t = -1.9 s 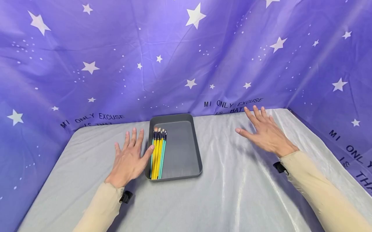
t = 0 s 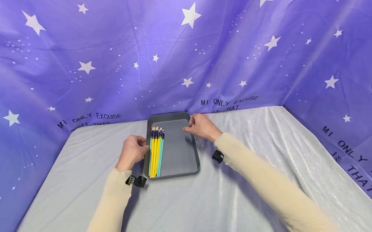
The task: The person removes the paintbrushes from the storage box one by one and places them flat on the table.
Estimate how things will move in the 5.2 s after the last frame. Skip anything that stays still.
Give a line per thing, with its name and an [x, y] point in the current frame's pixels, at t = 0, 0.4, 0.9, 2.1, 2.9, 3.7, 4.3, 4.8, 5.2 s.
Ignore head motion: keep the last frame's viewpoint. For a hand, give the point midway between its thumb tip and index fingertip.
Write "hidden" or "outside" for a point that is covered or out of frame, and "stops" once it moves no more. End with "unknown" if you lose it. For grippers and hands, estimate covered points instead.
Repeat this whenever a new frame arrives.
teal paintbrush: [162, 153] [162, 153] [162, 153] [162, 152] [164, 152] [170, 147] [179, 145] [187, 142] [191, 142]
right hand: [189, 129] [183, 137] [176, 141] [165, 146] [164, 146] [170, 142] [178, 140] [186, 135] [191, 134]

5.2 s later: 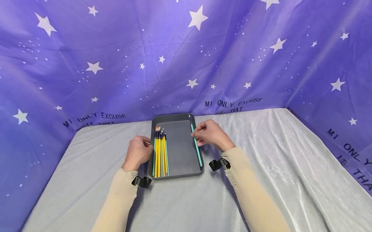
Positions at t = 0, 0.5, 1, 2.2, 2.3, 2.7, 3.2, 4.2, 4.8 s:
teal paintbrush: [196, 142] [205, 145] [212, 144] stops
right hand: [195, 135] [201, 135] [207, 134] [210, 140] [210, 139] [209, 133] [202, 129] [179, 138] [167, 143]

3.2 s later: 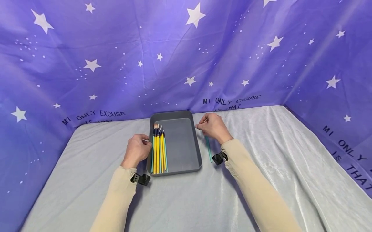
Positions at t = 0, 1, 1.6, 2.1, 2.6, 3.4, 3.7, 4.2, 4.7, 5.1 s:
yellow paintbrush: hidden [165, 151] [165, 151] [165, 151] [164, 150] [166, 149] [169, 147] [174, 143] [181, 142] [186, 141]
right hand: [200, 127] [177, 135] [165, 140] [163, 140] [163, 143] [167, 141] [170, 141] [173, 136] [179, 134] [185, 133]

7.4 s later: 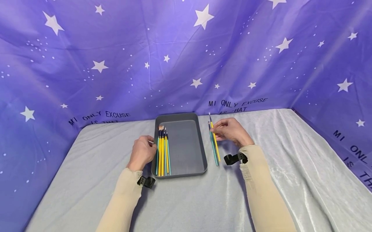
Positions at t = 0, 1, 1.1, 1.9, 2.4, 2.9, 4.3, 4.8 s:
yellow paintbrush: [214, 138] [225, 140] [225, 140] [225, 143] [226, 144] stops
right hand: [215, 130] [224, 132] [224, 132] [224, 137] [224, 138] [223, 133] [196, 131] [184, 135]

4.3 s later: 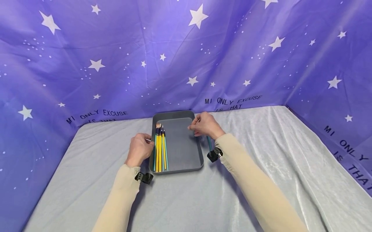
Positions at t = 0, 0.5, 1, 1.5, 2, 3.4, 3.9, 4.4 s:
yellow paintbrush: [164, 150] [164, 150] [164, 150] [164, 150] [164, 149] [166, 146] [170, 142] [175, 140]
right hand: [192, 128] [181, 132] [172, 137] [167, 142] [164, 143] [166, 142] [170, 140] [174, 138]

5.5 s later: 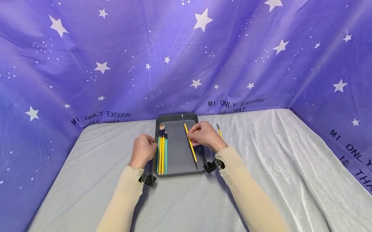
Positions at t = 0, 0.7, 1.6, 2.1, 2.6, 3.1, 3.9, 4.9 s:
yellow paintbrush: [189, 140] [194, 138] [208, 138] [213, 136] [220, 135] [225, 135] [233, 141] [233, 142]
right hand: [189, 137] [195, 135] [208, 132] [215, 131] [222, 130] [227, 131] [234, 136] [235, 138]

